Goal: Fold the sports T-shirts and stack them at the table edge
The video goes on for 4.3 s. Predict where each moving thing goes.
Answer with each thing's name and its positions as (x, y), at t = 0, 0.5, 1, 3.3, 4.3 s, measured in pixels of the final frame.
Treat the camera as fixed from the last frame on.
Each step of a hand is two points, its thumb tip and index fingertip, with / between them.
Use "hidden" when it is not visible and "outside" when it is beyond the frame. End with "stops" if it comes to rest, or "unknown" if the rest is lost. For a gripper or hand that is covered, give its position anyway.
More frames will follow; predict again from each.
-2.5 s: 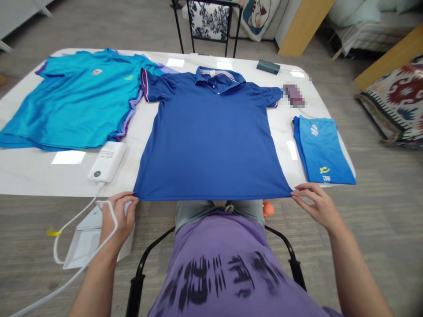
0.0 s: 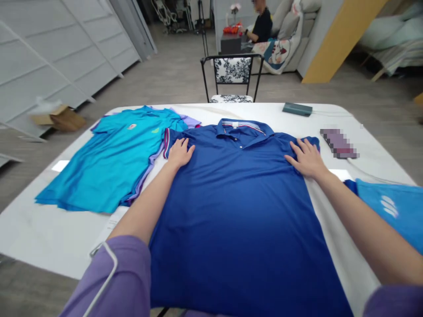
navy blue polo shirt: (241, 207) (242, 203) (227, 200) (218, 194) (224, 200)
left hand: (194, 146)/(189, 139) (189, 147)/(177, 140) (190, 148)/(178, 140) (185, 145)/(179, 141) (191, 147)/(176, 144)
right hand: (287, 155)/(292, 142) (286, 153)/(297, 142) (298, 147)/(311, 136) (326, 146)/(322, 143) (285, 148)/(295, 137)

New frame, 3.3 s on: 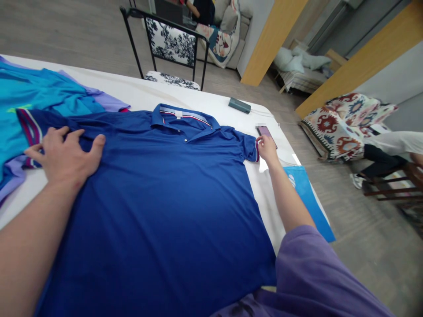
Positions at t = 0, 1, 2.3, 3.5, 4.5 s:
navy blue polo shirt: (165, 198) (174, 203) (188, 207) (207, 208) (203, 195)
left hand: (100, 139)/(86, 132) (114, 142)/(82, 136) outside outside (181, 278)/(179, 248)
right hand: (260, 140)/(257, 138) (231, 142)/(238, 131) (55, 156)/(76, 151) unknown

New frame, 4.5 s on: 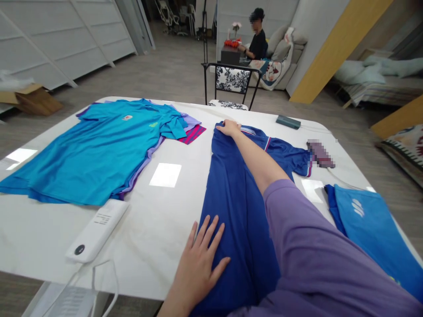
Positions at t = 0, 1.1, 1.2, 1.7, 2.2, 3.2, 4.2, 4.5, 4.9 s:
navy blue polo shirt: (241, 203) (241, 198) (242, 197) (246, 197) (243, 200) (233, 199) (234, 194) (235, 201) (235, 201)
left hand: (224, 257)/(227, 226) outside/(329, 297) outside/(341, 308) outside/(323, 313) (271, 301)/(279, 306) unknown
right hand: (217, 125)/(222, 125) (300, 152)/(306, 153) (298, 154)/(305, 155) (307, 156)/(309, 153) (310, 156)/(301, 149) (236, 126)/(237, 122) (228, 132)/(229, 127) (224, 140)/(228, 132) (244, 146)/(248, 136)

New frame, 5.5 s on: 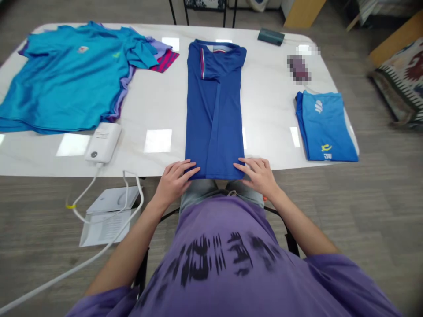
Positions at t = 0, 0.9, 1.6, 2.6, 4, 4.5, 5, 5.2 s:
navy blue polo shirt: (215, 106) (214, 107) (217, 109) (405, 21) hidden hidden hidden hidden
turquoise T-shirt with green logo: (69, 77) (69, 77) (69, 77) (69, 77) (69, 77) (76, 87) (74, 75) (120, 95)
left hand: (189, 179)/(201, 169) (181, 107)/(183, 99) (207, 79)/(204, 72) outside (102, 117)/(97, 114) (71, 104)/(77, 108) (85, 103)/(87, 99) (119, 105)/(124, 107)
right hand: (242, 177)/(235, 166) (268, 111)/(269, 113) (225, 74)/(229, 67) outside (191, 80)/(194, 81) (122, 43)/(130, 50) unknown

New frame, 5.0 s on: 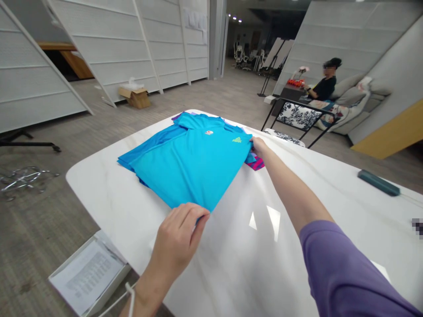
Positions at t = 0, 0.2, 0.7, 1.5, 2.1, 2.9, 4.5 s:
turquoise T-shirt with green logo: (198, 160) (214, 177) (327, 241) (303, 276) (291, 281) (291, 281) (343, 291)
left hand: (204, 218)/(208, 218) (244, 262)/(248, 267) outside outside (259, 184)/(243, 173) (279, 185)/(268, 171) outside

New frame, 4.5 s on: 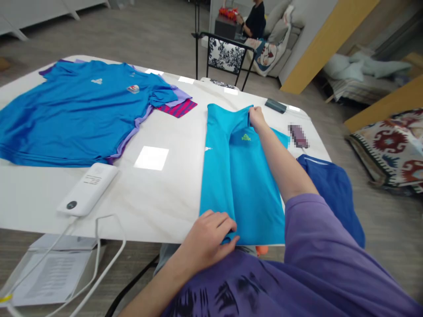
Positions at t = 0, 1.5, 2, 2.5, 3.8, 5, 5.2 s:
turquoise T-shirt with green logo: (241, 176) (236, 171) (230, 173) (230, 172) (215, 170) (219, 182) (221, 196)
left hand: (235, 236)/(234, 234) (216, 213)/(216, 184) (275, 253)/(271, 233) (258, 234)/(265, 226) (213, 226)/(218, 199) (186, 249)/(201, 240) (190, 273)/(202, 263)
right hand: (244, 109)/(249, 110) (250, 116)/(258, 113) (273, 142)/(281, 140) (282, 124)/(286, 117) (214, 126)/(219, 116) (243, 248)/(230, 242) (252, 272)/(238, 269)

